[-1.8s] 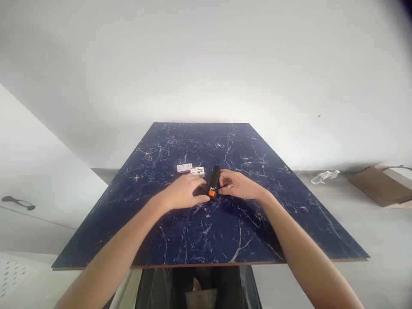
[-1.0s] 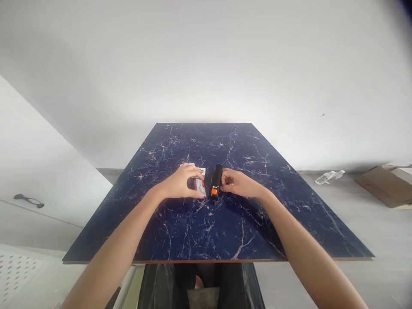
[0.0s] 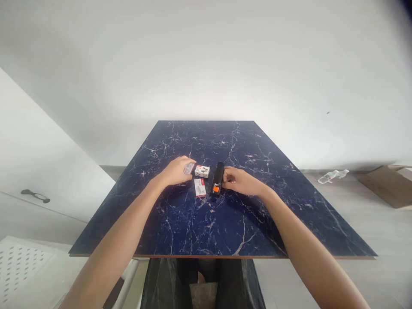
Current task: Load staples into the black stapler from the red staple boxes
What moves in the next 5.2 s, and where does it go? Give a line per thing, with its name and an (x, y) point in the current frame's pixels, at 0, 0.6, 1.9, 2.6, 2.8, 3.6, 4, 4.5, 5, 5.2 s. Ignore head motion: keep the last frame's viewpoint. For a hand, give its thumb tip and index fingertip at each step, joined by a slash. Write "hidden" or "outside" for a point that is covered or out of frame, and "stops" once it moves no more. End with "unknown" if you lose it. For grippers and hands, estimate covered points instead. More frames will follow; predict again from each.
black stapler with orange button: (218, 179) (219, 178) (216, 179) (216, 181) (216, 180) (217, 182) (216, 181) (250, 169) (291, 161) (290, 162)
red and white staple box: (200, 187) (200, 187) (200, 187) (200, 187) (200, 187) (208, 199) (207, 200) (245, 184) (288, 176) (287, 176)
red and white staple box: (189, 168) (199, 185) (205, 185) (206, 187) (206, 187) (206, 188) (206, 189) (242, 176) (285, 169) (284, 169)
small white staple box with picture: (202, 171) (202, 171) (202, 171) (208, 170) (202, 171) (207, 173) (206, 174) (239, 165) (277, 158) (276, 158)
left hand: (193, 175)/(197, 163) (207, 196)/(208, 186) (207, 198)/(205, 183) (205, 176)/(209, 171) (202, 172)/(205, 169) (205, 204)/(208, 167) (203, 208)/(209, 168) (241, 192)/(239, 158) (279, 180)/(266, 148) (253, 163)/(246, 143)
right hand: (225, 185)/(229, 183) (226, 184)/(227, 183) (221, 195)/(225, 185) (222, 197)/(224, 187) (222, 197)/(224, 187) (223, 197)/(225, 187) (222, 197)/(224, 187) (250, 167)/(256, 173) (295, 155)/(295, 162) (271, 153)/(269, 155)

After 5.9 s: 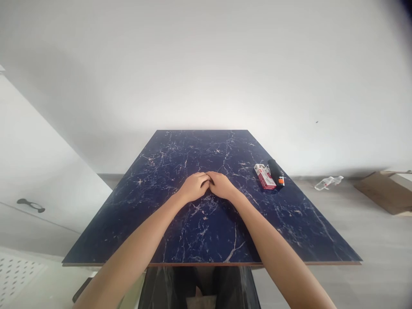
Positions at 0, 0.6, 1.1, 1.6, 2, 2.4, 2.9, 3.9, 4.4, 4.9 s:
black stapler with orange button: (276, 173) (276, 173) (276, 173) (276, 173) (276, 173) (276, 173) (272, 169) (156, 171) (160, 166) (166, 164)
left hand: (207, 182)/(213, 182) (204, 184)/(213, 185) (204, 184)/(213, 185) (205, 184)/(213, 184) (205, 184)/(213, 184) (208, 182)/(215, 174) (174, 174)/(178, 170) (150, 162)/(153, 166) (162, 166)/(158, 161) (163, 180)/(171, 164)
right hand: (212, 182)/(205, 180) (210, 182)/(205, 182) (210, 182)/(205, 182) (210, 182)/(206, 181) (210, 182)/(205, 181) (244, 158)/(251, 144) (267, 172)/(274, 167) (160, 156)/(161, 162) (164, 155)/(161, 164) (170, 157)/(169, 156)

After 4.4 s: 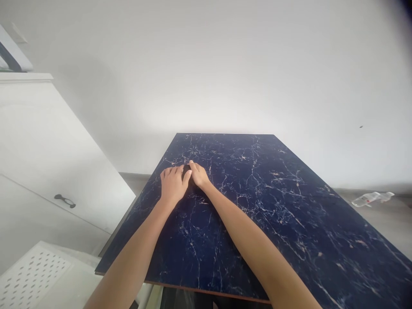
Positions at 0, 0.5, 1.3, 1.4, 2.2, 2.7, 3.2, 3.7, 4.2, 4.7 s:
black stapler with orange button: (187, 173) (193, 170) (195, 168) (195, 169) (195, 167) (195, 164) (189, 167) (193, 173) (183, 178) (179, 178)
red and white staple box: (325, 198) (325, 198) (325, 198) (325, 198) (325, 198) (325, 198) (325, 198) (325, 198) (239, 181) (168, 166)
left hand: (190, 172)/(184, 166) (190, 187)/(198, 170) (194, 178)/(205, 171) (195, 178)/(205, 172) (185, 173)/(195, 163) (190, 172)/(193, 162) (187, 171)/(187, 163) (193, 184)/(198, 174) (176, 185)/(177, 179) (169, 170)/(169, 163)
right hand: (191, 160)/(186, 169) (195, 163)/(194, 161) (202, 161)/(204, 158) (201, 162)/(201, 160) (202, 164)/(197, 161) (211, 154)/(209, 153) (200, 160)/(198, 159) (196, 164)/(195, 163) (193, 180)/(190, 177) (180, 188)/(186, 184)

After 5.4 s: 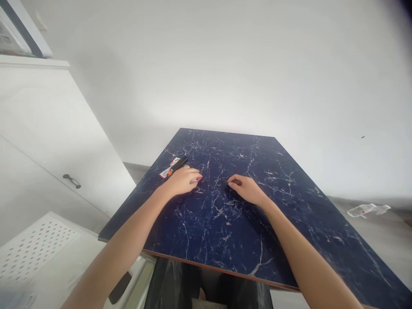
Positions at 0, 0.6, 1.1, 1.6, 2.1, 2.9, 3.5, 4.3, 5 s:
black stapler with orange button: (178, 166) (178, 166) (178, 166) (178, 166) (178, 166) (192, 170) (217, 186) stops
red and white staple box: (197, 179) (195, 179) (195, 179) (195, 179) (195, 179) (199, 183) (225, 205) (223, 212) (223, 212)
small white staple box with picture: (174, 161) (174, 161) (174, 161) (174, 161) (174, 161) (197, 170) (218, 178) stops
silver strip of staples: hidden (190, 172) (190, 172) (190, 172) (190, 172) hidden hidden hidden (216, 199)
left hand: (198, 181)/(203, 180) (245, 193)/(247, 184) (242, 196)/(246, 192) (242, 197)/(246, 193) (236, 187)/(241, 189) (192, 160)/(197, 167) (211, 171)/(217, 179) (209, 169)/(213, 177) (210, 171)/(214, 179)
right hand: (231, 183)/(229, 184) (248, 185)/(244, 181) (244, 194)/(237, 184) (243, 193)/(237, 185) (241, 193)/(238, 185) (240, 190)/(236, 184) (228, 191)/(227, 188) (226, 199)/(219, 197) (221, 203)/(217, 205)

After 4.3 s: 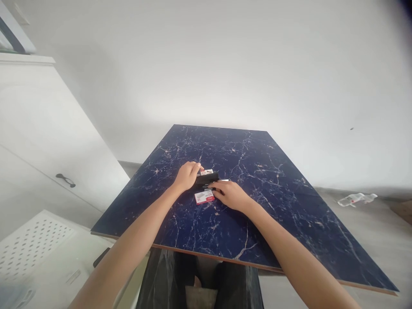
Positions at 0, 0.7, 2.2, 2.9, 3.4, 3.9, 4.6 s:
silver strip of staples: hidden (206, 192) (223, 185) (225, 180) (227, 179) (223, 183) (223, 185)
left hand: (199, 163)/(203, 171) (199, 165)/(204, 173) (210, 173)/(212, 178) (210, 173)/(210, 180) (210, 173)/(210, 180) (210, 174)/(208, 182) (211, 180)/(211, 177)
right hand: (215, 191)/(209, 189) (210, 195)/(207, 197) (229, 185)/(224, 185) (227, 179)/(223, 179) (227, 180)/(223, 177) (223, 185)/(219, 184) (229, 186)/(226, 181)

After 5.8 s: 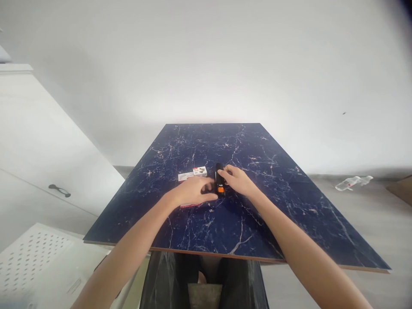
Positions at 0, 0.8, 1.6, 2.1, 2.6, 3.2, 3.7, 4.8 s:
black stapler with orange button: (220, 179) (215, 183) (216, 183) (215, 183) (215, 182) (215, 182) (215, 182) (213, 185)
red and white staple box: (185, 177) hidden (205, 183) (205, 186) (205, 186) (205, 186) (205, 187) (202, 187)
red and white staple box: (189, 205) (189, 205) (189, 205) (189, 205) (189, 205) (204, 196) (204, 196) (199, 195)
left hand: (214, 198)/(216, 186) (202, 186)/(206, 173) (206, 193)/(208, 175) (197, 173)/(203, 170) (199, 186)/(205, 172) (200, 186)/(207, 172) (198, 183)/(207, 175) (201, 178)/(202, 175)
right hand: (219, 171)/(225, 178) (214, 177)/(221, 182) (214, 177)/(221, 183) (214, 177)/(221, 183) (214, 177)/(221, 183) (214, 177)/(222, 183) (214, 177)/(222, 183) (211, 179)/(218, 182)

